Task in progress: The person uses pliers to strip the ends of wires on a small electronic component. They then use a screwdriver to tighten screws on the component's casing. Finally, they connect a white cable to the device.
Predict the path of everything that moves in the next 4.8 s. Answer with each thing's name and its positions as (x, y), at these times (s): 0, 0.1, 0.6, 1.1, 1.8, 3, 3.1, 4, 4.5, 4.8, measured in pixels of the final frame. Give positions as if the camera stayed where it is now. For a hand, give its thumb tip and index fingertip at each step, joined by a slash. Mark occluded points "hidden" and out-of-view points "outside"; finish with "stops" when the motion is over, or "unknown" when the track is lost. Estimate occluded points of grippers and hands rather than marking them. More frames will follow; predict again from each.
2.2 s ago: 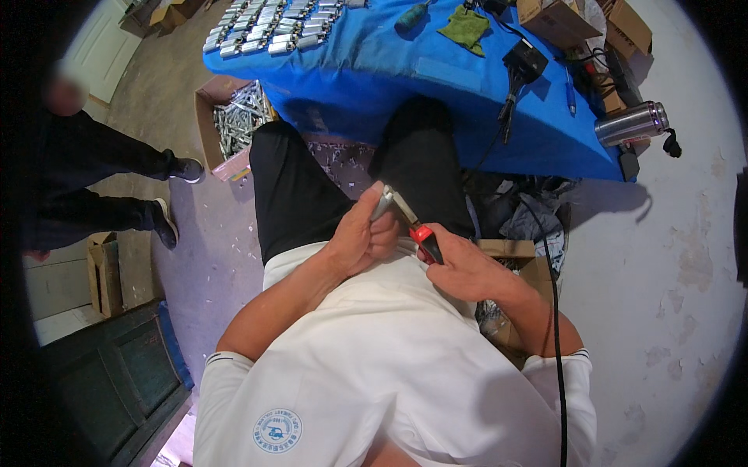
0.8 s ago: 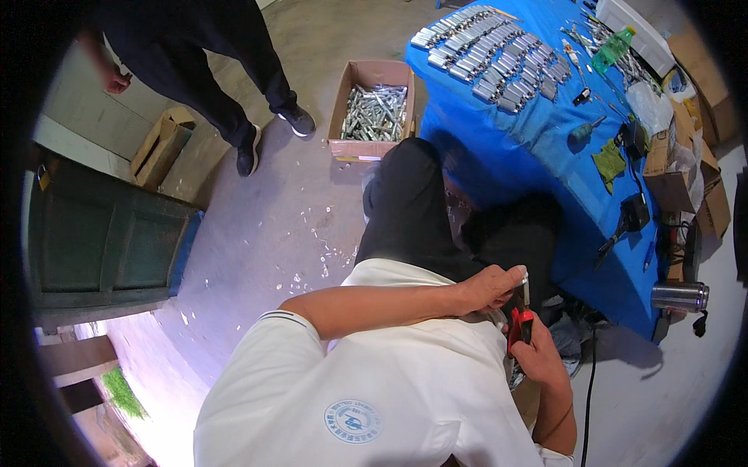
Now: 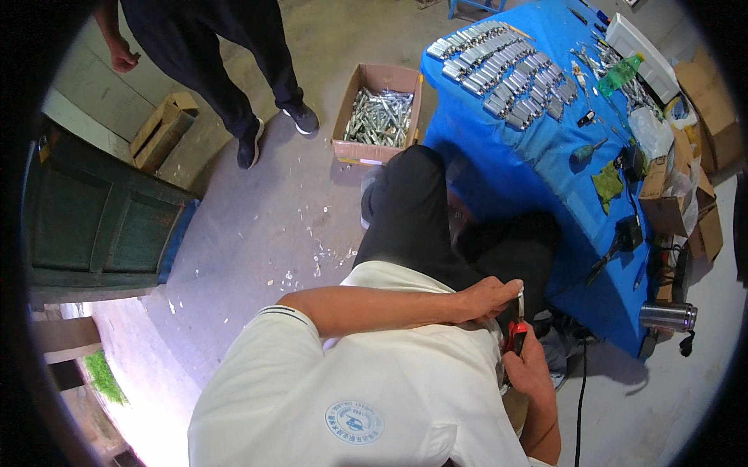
small silver metal component: (515, 290) (515, 290) (514, 289) (511, 291) (516, 293) (510, 288) (514, 304) (492, 284) stops
left hand: (520, 281)/(491, 307) (520, 282)/(490, 308) (518, 280)/(487, 307) (515, 276)/(485, 301) (521, 279)/(488, 303) (511, 276)/(485, 301) (520, 291)/(490, 312) (500, 269)/(469, 291) stops
right hand: (513, 354)/(513, 332) (512, 354)/(512, 333) (504, 349)/(511, 323) (508, 342)/(524, 312) (512, 353)/(514, 327) (505, 343)/(520, 313) (503, 343)/(516, 312) (514, 342)/(544, 307) (516, 335)/(540, 302) (524, 328)/(544, 299)

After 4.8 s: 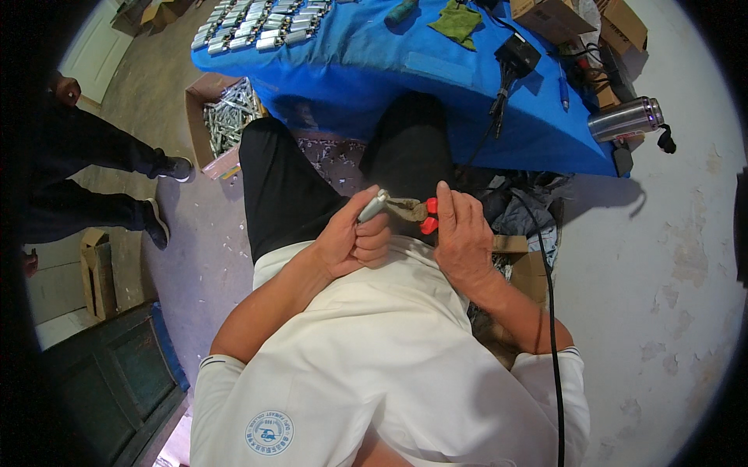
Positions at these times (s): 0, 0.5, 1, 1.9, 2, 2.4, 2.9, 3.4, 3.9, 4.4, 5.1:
red and black pliers: (428, 215) (424, 236) (423, 238) (421, 237) (418, 237) (422, 240) (414, 226) (410, 229) (413, 222) (417, 217) (417, 224)
right hand: (451, 224)/(446, 183) (443, 267)/(428, 224) (439, 275)/(419, 256) (437, 266)/(430, 244) (435, 267)/(427, 243) (439, 274)/(417, 258) (428, 258)/(424, 221) (422, 258)/(414, 217) (425, 249)/(418, 207) (428, 243)/(427, 200) (432, 247)/(420, 212)

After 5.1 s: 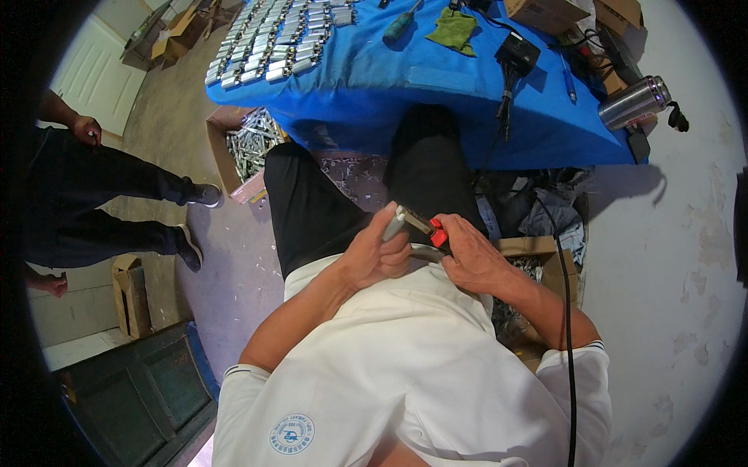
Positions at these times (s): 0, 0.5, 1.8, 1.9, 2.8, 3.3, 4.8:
red and black pliers: (436, 232) (438, 232) (440, 228) (440, 230) (453, 236) (473, 227) (437, 216)
small silver metal component: (394, 224) (394, 224) (393, 226) (394, 226) (404, 232) (409, 222) (394, 216)
left hand: (391, 201)/(376, 249) (390, 202)/(377, 251) (390, 203)/(377, 254) (389, 203)/(377, 254) (428, 239)/(421, 259) (428, 231)/(412, 250) (406, 225)/(406, 228)
right hand: (452, 254)/(438, 220) (452, 253)/(438, 219) (454, 245)/(437, 217) (455, 246)/(437, 218) (471, 256)/(458, 225) (460, 261)/(450, 224) (458, 247)/(454, 203)

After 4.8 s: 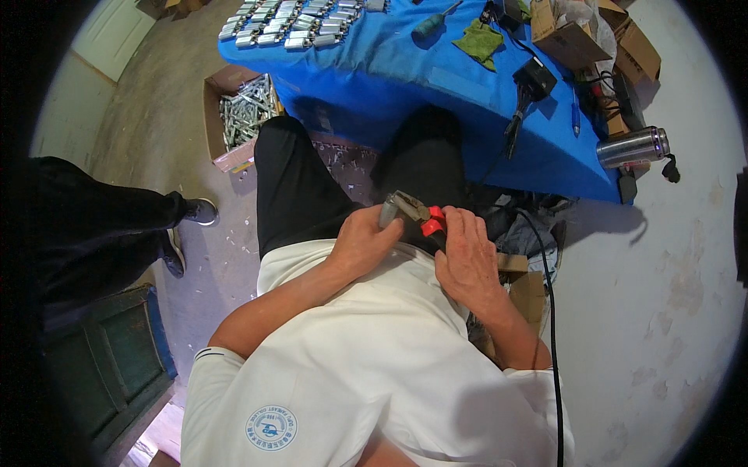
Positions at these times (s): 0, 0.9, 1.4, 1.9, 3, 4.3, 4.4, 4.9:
red and black pliers: (431, 218) (435, 226) (432, 231) (433, 239) (438, 235) (432, 249) (430, 247) (437, 254)
small silver metal component: (387, 211) (388, 212) (390, 212) (394, 215) (394, 220) (392, 226) (393, 223) (392, 219)
left hand: (398, 223)/(396, 225) (400, 222)/(398, 226) (401, 224)/(396, 226) (406, 224)/(401, 234) (403, 231)/(395, 233) (401, 238)/(398, 239) (402, 234)/(401, 240) (404, 229)/(402, 234)
right hand: (446, 253)/(450, 209) (451, 261)/(453, 216) (449, 265)/(451, 226) (448, 275)/(436, 256) (460, 266)/(458, 236) (453, 274)/(449, 239) (451, 273)/(447, 235) (452, 287)/(444, 249)

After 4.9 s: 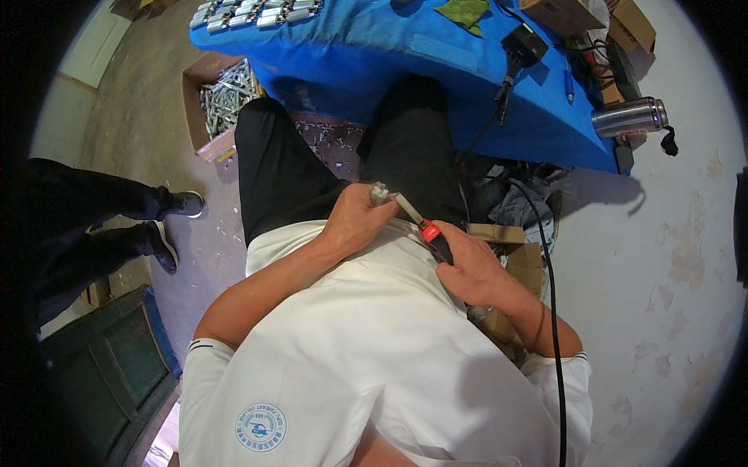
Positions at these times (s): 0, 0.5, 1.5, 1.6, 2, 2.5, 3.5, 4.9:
red and black pliers: (428, 229) (430, 215) (431, 211) (430, 211) (427, 212) (422, 218) (436, 211) (423, 229)
small silver metal component: (379, 195) (381, 196) (383, 191) (383, 192) (380, 193) (378, 195) (377, 195) (369, 224)
left hand: (392, 204)/(390, 210) (390, 208)/(385, 205) (391, 200)/(380, 204) (391, 200)/(380, 204) (388, 204)/(377, 208) (385, 204)/(371, 211) (404, 203)/(382, 223) (392, 240)/(398, 242)
right hand: (445, 263)/(435, 223) (447, 246)/(450, 197) (450, 239)/(451, 196) (449, 239)/(451, 196) (451, 236)/(448, 210) (446, 242)/(443, 220) (445, 244)/(448, 200) (447, 248)/(434, 203)

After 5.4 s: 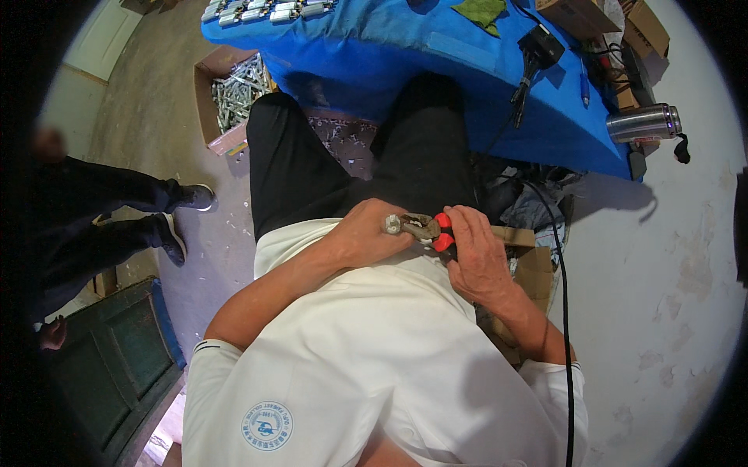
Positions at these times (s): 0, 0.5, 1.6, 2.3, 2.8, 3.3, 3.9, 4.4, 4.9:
red and black pliers: (442, 231) (442, 228) (442, 225) (454, 213) (440, 198) (455, 206) (448, 208) (436, 211) (437, 215)
small silver metal component: (392, 224) (392, 222) (397, 225) (389, 212) (398, 214) (388, 203) (378, 193) (388, 194) (390, 202)
left hand: (405, 236)/(405, 234) (412, 241)/(405, 246) (418, 245)/(405, 250) (412, 237)/(398, 247) (424, 238)/(420, 235) (417, 208)/(399, 233) (398, 196)/(384, 214) (400, 205)/(393, 209) (400, 213)/(402, 212)
right hand: (461, 254)/(451, 208) (463, 251)/(451, 205) (465, 244)/(446, 205) (450, 243)/(444, 208) (409, 218)/(415, 201) (431, 219)/(434, 199) (460, 242)/(462, 188) (455, 245)/(451, 192) (455, 247)/(450, 196)

